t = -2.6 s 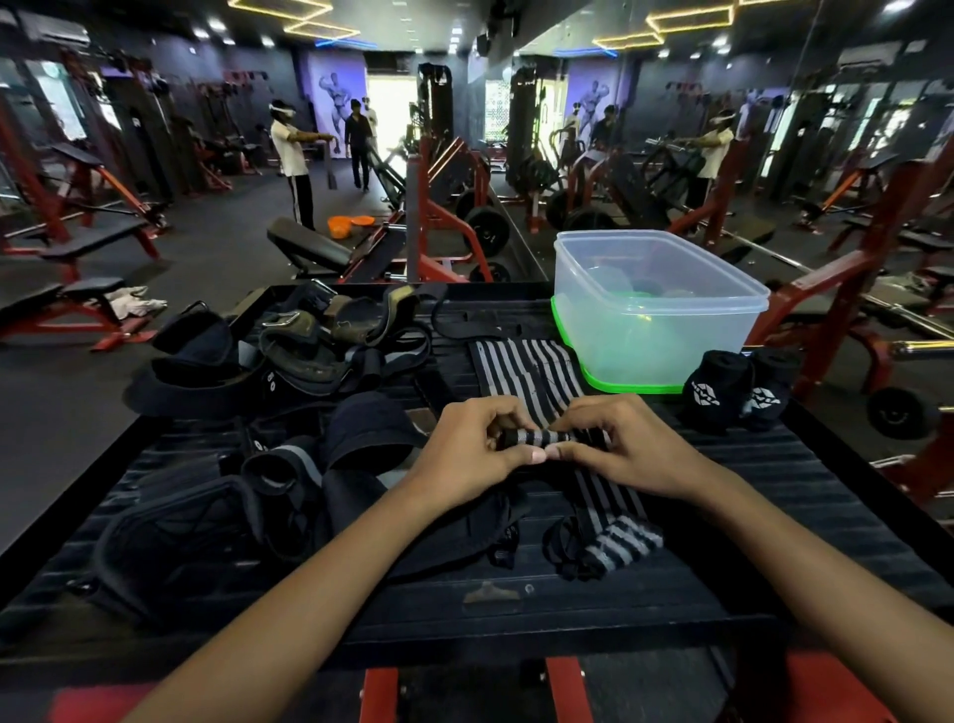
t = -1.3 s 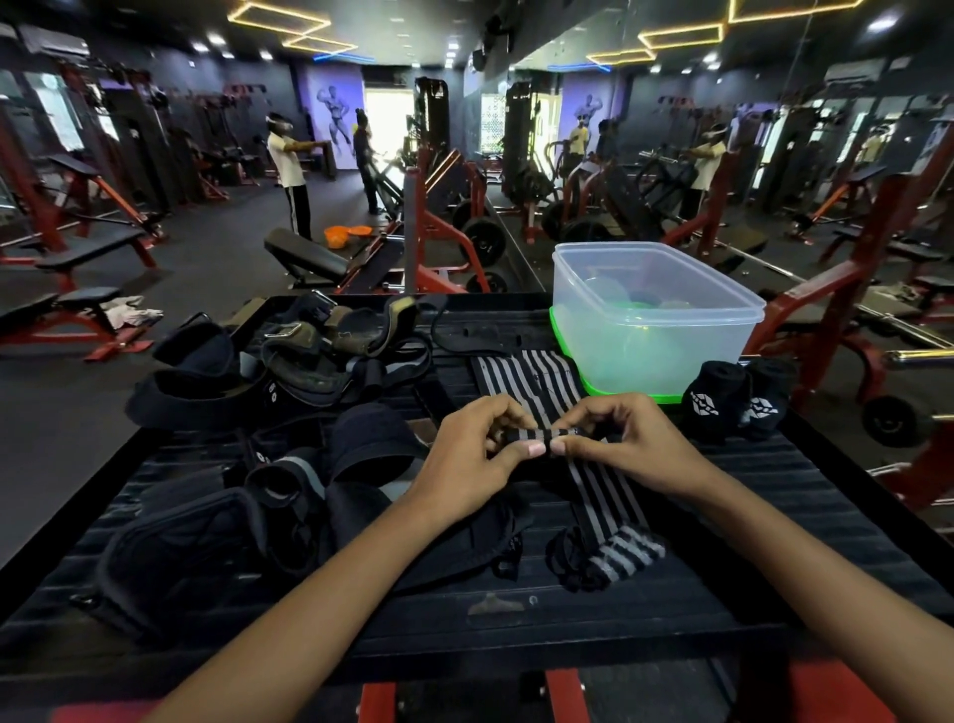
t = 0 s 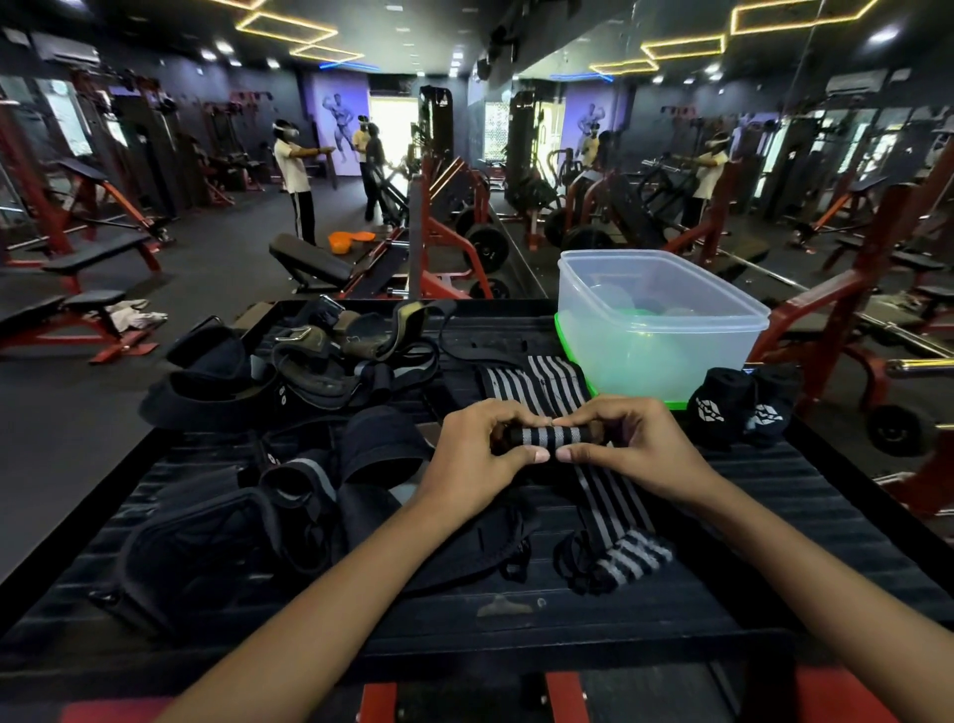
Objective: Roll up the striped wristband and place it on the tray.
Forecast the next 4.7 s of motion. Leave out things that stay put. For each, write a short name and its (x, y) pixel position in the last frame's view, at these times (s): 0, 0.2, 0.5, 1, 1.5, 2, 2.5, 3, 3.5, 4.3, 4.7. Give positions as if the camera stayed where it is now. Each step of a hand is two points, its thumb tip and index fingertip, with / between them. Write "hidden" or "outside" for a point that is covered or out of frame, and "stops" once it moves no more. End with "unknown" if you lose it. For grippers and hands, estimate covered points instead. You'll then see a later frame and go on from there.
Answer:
left hand: (548, 452)/(543, 426) (546, 441)/(543, 429) (549, 441)/(544, 427) (553, 453)/(548, 423) (553, 447)/(542, 420) (554, 439)/(540, 425) (548, 442)/(530, 424) (541, 429)/(533, 407) (546, 442)/(528, 421) (549, 437)/(539, 408) (548, 442)/(540, 404)
right hand: (558, 451)/(554, 422) (558, 446)/(550, 421) (563, 436)/(560, 423) (564, 451)/(561, 424) (561, 448)/(563, 423) (560, 453)/(561, 423) (569, 443)/(572, 412) (555, 449)/(567, 404) (557, 447)/(553, 411) stops

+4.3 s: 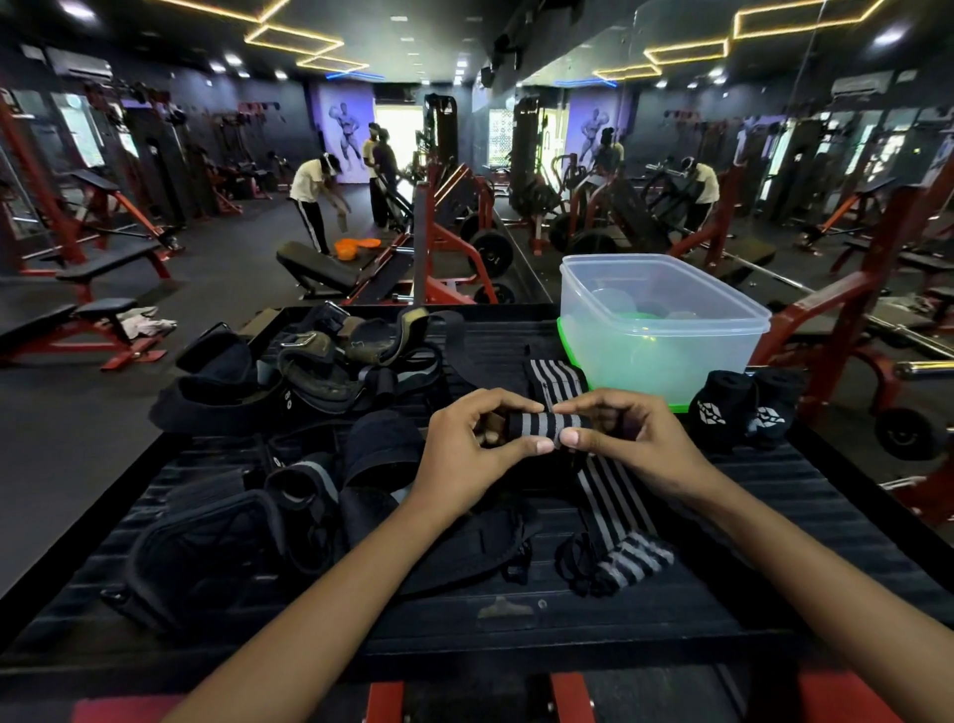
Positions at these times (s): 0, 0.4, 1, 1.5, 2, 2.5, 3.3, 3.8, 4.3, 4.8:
black and grey striped wristband: (544, 426) (548, 425) (548, 426) (549, 429) (549, 426) (547, 428) (548, 424) (546, 426) (548, 427) (530, 411)
left hand: (549, 440)/(539, 411) (548, 445)/(541, 407) (552, 443)/(543, 416) (552, 446)/(541, 417) (555, 450)/(543, 410) (553, 458)/(541, 409) (549, 446)/(540, 406) (549, 445)/(542, 405) (551, 447)/(545, 403) (529, 425)/(520, 388)
right hand: (564, 438)/(556, 409) (565, 441)/(559, 409) (564, 453)/(553, 413) (563, 451)/(554, 412) (564, 452)/(554, 408) (563, 451)/(553, 405) (563, 447)/(553, 407) (564, 448)/(556, 409) (563, 450)/(557, 411) (566, 434)/(564, 383)

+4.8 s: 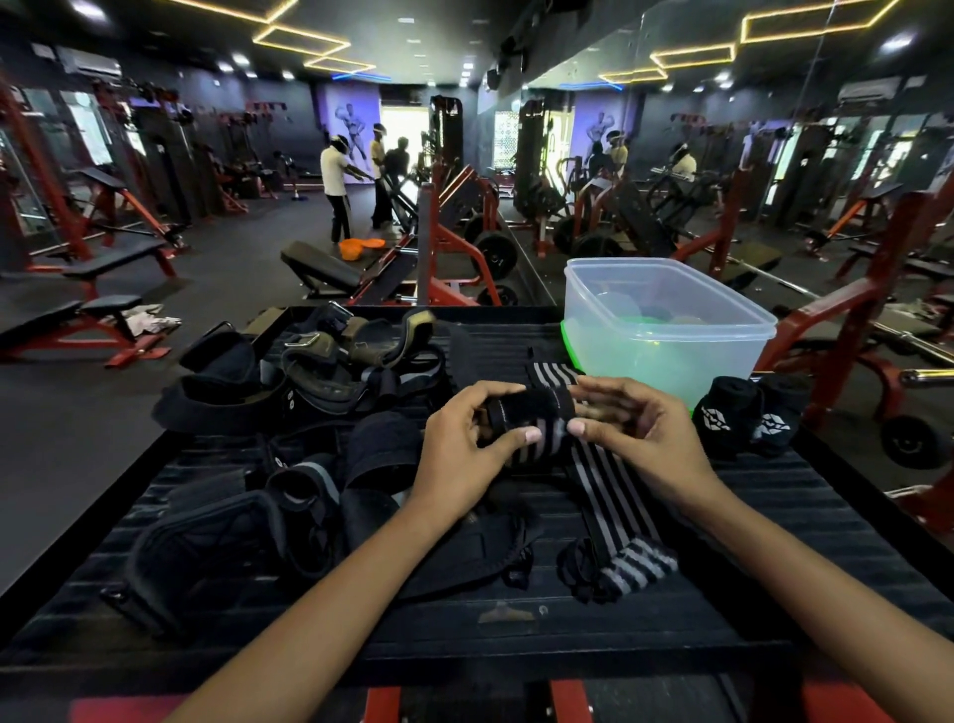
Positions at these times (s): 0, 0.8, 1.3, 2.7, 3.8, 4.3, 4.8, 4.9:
black and grey striped wristband: (534, 414) (536, 418) (553, 428) (526, 416) (555, 420) stops
left hand: (532, 429)/(523, 391) (527, 433)/(528, 395) (554, 435)/(542, 408) (522, 424)/(513, 395) (551, 443)/(542, 395) (555, 449)/(545, 401) (557, 441)/(543, 403) (555, 440)/(547, 402)
right hand: (570, 439)/(568, 387) (546, 445)/(546, 393) (558, 456)/(556, 410) (540, 470)/(535, 393) (568, 450)/(560, 399) (565, 439)/(560, 400) (565, 453)/(556, 398) (566, 457)/(557, 401)

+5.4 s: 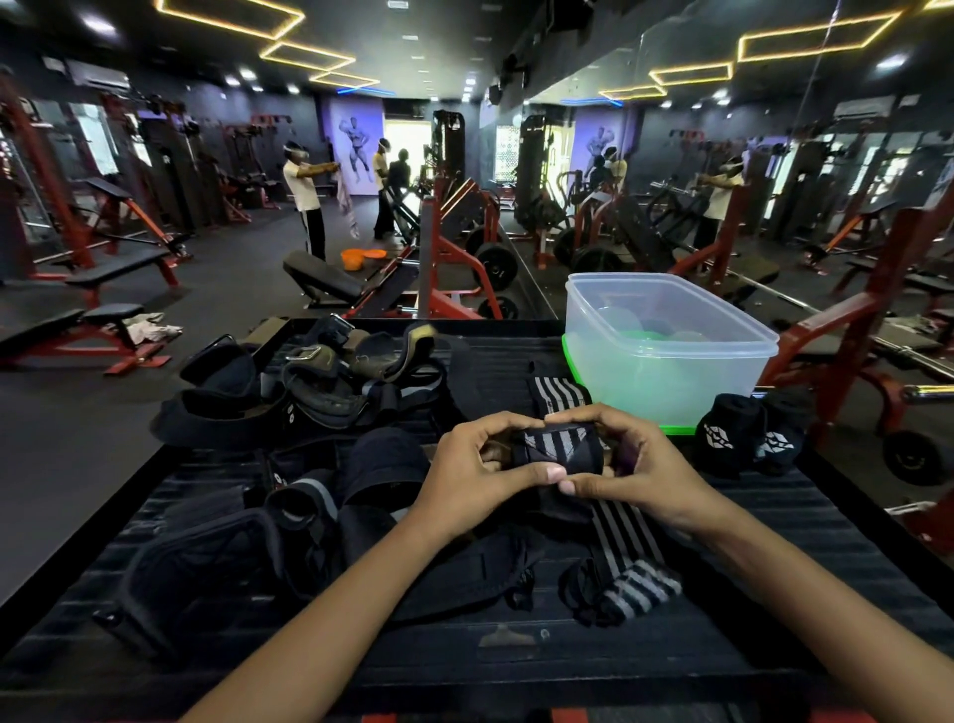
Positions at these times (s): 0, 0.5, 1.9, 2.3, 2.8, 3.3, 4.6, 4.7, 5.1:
black and grey striped wristband: (558, 449) (556, 455) (552, 450) (553, 451) (562, 452) (750, 451) (819, 476) stops
left hand: (558, 473)/(547, 431) (551, 459)/(551, 441) (553, 477)/(548, 416) (551, 469)/(540, 437) (556, 483)/(542, 449) (594, 472)/(594, 441) (603, 468)/(607, 459) (592, 470)/(596, 457) (597, 516)/(567, 467)
right hand: (562, 488)/(550, 425) (565, 491)/(549, 418) (574, 464)/(564, 424) (578, 458)/(560, 408) (569, 474)/(561, 428) (720, 465)/(729, 425) (752, 448)/(772, 408) (674, 457)/(682, 417) (555, 460)/(560, 431)

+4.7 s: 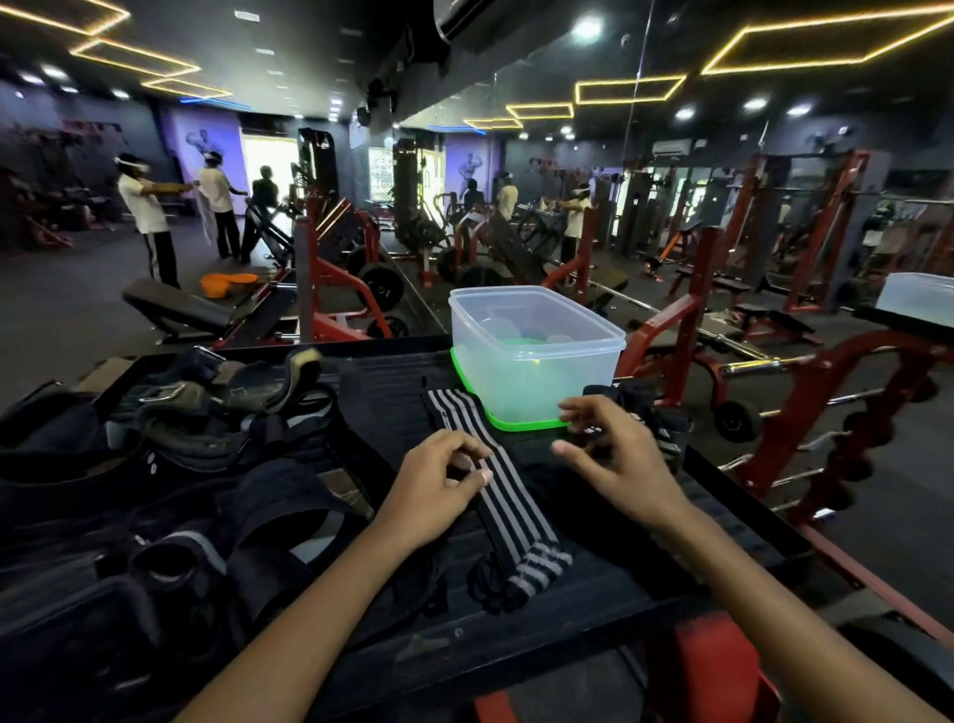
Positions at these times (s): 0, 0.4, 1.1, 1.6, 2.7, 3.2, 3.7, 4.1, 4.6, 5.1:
black and grey striped wristband: (504, 493) (506, 494) (487, 477) (437, 452) (445, 450) (443, 455) (452, 461) (459, 450) (455, 448) (449, 467)
left hand: (488, 469)/(489, 456) (496, 511)/(466, 470) (492, 498)/(449, 416) (418, 456)/(426, 427) (420, 410)/(419, 410) (423, 422)/(435, 420) (404, 432)/(422, 426) (388, 411)/(382, 401) (400, 418)/(400, 395) (426, 431)/(429, 424)
right hand: (554, 445)/(557, 409) (454, 466)/(457, 438) (459, 412)/(468, 392) (446, 482)/(445, 468) (443, 434)/(448, 425) (443, 438)/(426, 411) (448, 439)/(425, 424) (462, 422)/(442, 409) (462, 420)/(448, 413) (439, 445)/(427, 444)

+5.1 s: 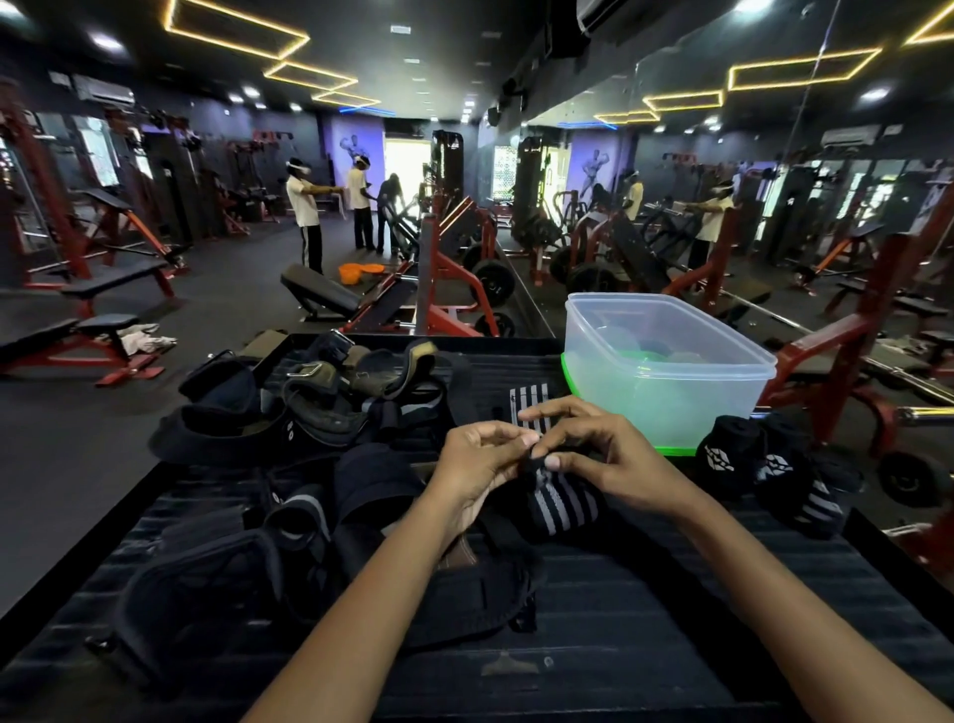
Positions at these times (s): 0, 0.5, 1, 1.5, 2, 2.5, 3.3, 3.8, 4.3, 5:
black and grey striped wristband: (556, 486) (558, 482) (556, 478) (558, 474) (556, 464) (554, 460) (552, 452) (556, 442) (553, 432) (548, 436)
left hand: (532, 441)/(536, 435) (546, 440)/(543, 435) (539, 438)/(540, 428) (546, 450)/(550, 427) (540, 425)/(549, 419) (546, 434)/(548, 410) (530, 421)/(528, 447) (545, 431)/(540, 430) (545, 422)/(548, 409) (542, 418)/(539, 416)
right hand: (545, 458)/(532, 456) (553, 453)/(555, 435) (553, 454)/(556, 435) (561, 449)/(558, 433) (560, 434)/(564, 426) (563, 453)/(561, 421) (555, 445)/(561, 417) (560, 418)/(565, 427) (562, 432)/(559, 408) (559, 433)/(553, 411)

